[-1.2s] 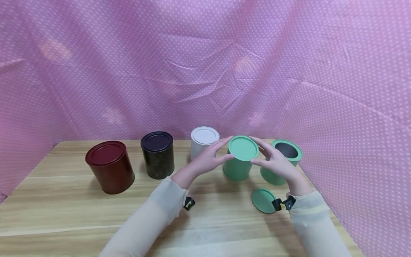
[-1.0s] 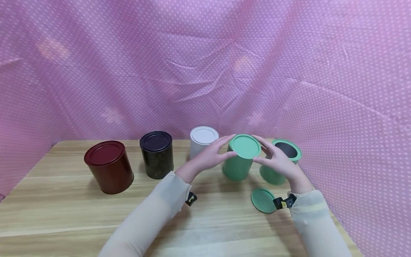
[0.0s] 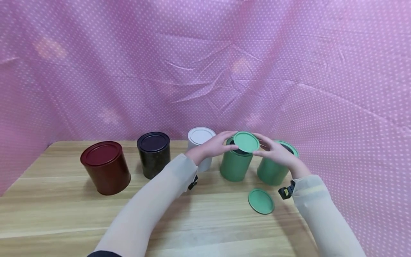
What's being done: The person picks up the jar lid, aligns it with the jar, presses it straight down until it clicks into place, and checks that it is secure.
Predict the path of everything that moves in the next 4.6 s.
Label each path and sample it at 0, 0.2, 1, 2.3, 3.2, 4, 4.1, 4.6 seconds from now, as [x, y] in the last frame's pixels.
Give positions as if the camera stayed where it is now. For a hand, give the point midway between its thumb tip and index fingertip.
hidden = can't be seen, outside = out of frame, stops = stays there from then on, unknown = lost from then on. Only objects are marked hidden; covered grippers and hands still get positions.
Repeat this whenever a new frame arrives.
left hand: [236, 138] [235, 138] [230, 140] [233, 144] [232, 144] [238, 150] [240, 152] [250, 167]
right hand: [249, 142] [248, 140] [243, 143] [245, 147] [246, 144] [256, 152] [257, 154] [262, 165]

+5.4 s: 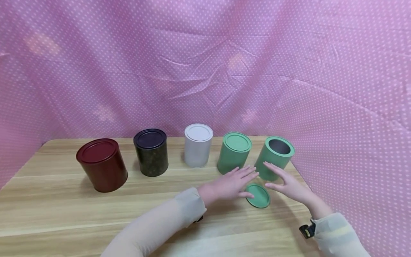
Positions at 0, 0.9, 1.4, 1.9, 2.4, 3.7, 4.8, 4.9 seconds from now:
left hand: [253, 183] [253, 188] [252, 191] [249, 192] [249, 194] [244, 194] stops
right hand: [262, 173] [266, 185] [265, 190] [263, 192] unknown

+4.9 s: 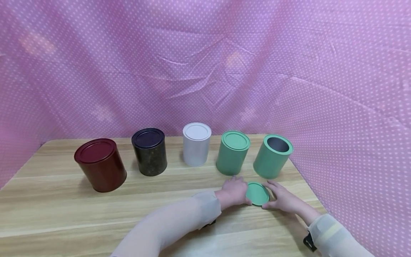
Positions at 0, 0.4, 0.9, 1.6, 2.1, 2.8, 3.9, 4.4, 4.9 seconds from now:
green jar lid: [258, 194] [257, 192] [258, 188] [261, 182] [265, 176] [275, 171] [282, 153] [282, 147] [282, 143]
left hand: [245, 196] [246, 193] [248, 188] [252, 181] [255, 174] [264, 168] [270, 151] [271, 144] [270, 141]
right hand: [259, 195] [259, 193] [260, 188] [265, 182] [269, 178] [279, 172] [286, 155] [286, 149] [286, 145]

